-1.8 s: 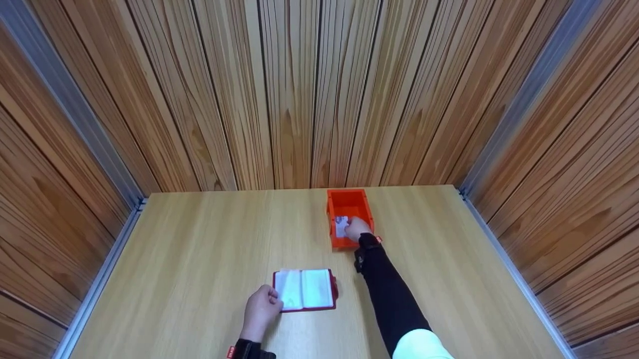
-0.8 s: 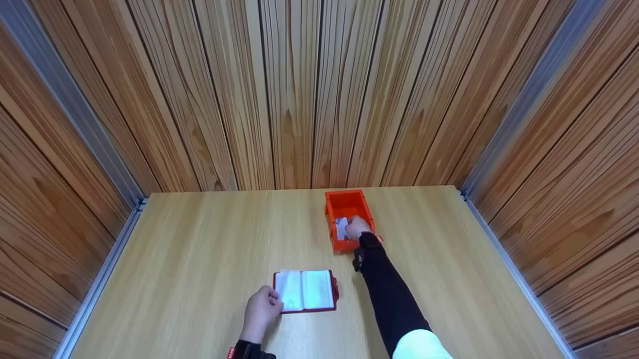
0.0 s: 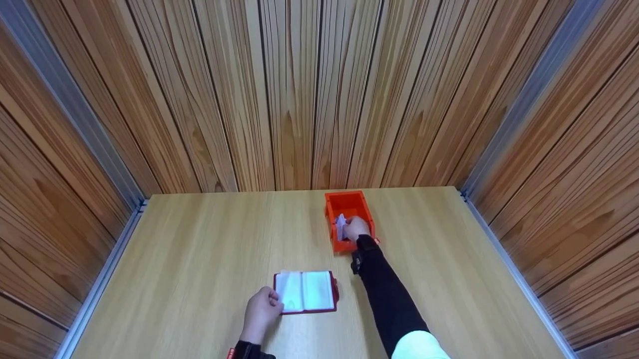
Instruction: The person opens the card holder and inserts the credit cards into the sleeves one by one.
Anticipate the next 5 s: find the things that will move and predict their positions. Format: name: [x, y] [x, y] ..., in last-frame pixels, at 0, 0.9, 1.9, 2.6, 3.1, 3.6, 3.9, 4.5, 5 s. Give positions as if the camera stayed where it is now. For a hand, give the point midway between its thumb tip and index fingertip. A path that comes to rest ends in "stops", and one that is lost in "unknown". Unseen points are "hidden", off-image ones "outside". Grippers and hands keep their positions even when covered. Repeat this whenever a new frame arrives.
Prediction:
white card with a purple design: [340, 226] [341, 225] [346, 218] [344, 226] [325, 254] [314, 278] [314, 282] stops
right hand: [351, 225] [352, 230] [360, 221] [358, 230] [341, 255] [331, 276] [329, 282] stops

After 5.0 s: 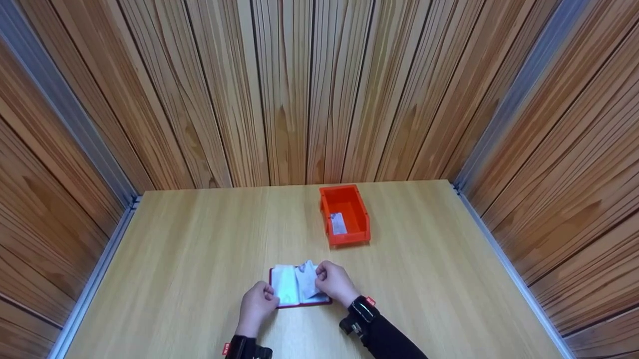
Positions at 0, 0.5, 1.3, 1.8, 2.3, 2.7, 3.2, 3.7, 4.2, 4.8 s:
white card with a purple design: [308, 279] [303, 280] [297, 284] [289, 284] [286, 285] stops
right hand: [323, 279] [318, 281] [311, 283] [304, 284] [302, 284] [300, 283] [299, 284] [299, 285] [300, 285] [305, 278]

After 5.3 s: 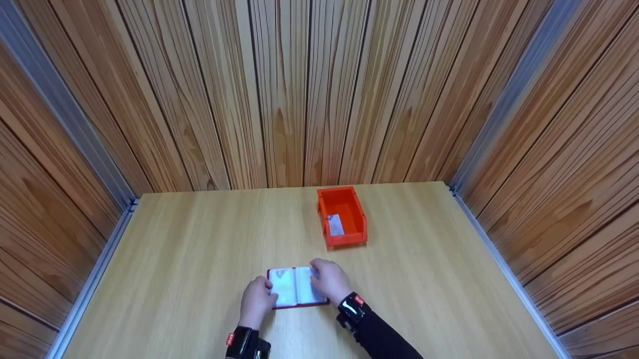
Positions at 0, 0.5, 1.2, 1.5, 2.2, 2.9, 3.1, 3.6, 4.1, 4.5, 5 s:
right hand: [315, 271] [316, 272] [317, 275] [314, 275] [304, 280] [296, 281] stops

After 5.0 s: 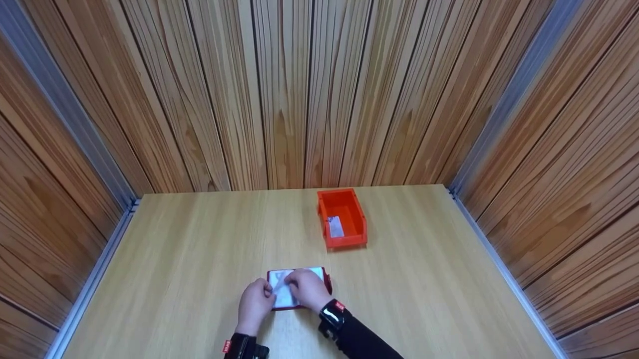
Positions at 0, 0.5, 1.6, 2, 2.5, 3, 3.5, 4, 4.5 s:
right hand: [293, 284] [292, 284] [311, 263] [329, 245] [341, 232] stops

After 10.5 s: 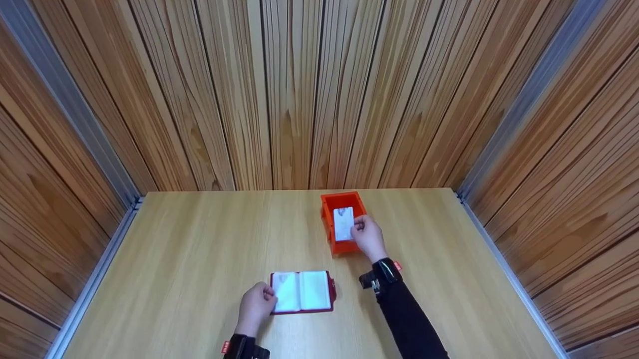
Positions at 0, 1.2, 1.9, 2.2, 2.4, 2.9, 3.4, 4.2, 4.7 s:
white card with a purple design: [343, 223] [310, 276] [307, 283] [307, 284] [308, 285] [307, 286] [305, 288] [296, 290] [289, 291]
right hand: [358, 226] [326, 273] [322, 281] [322, 283] [325, 284] [324, 285] [322, 288] [311, 288] [304, 289]

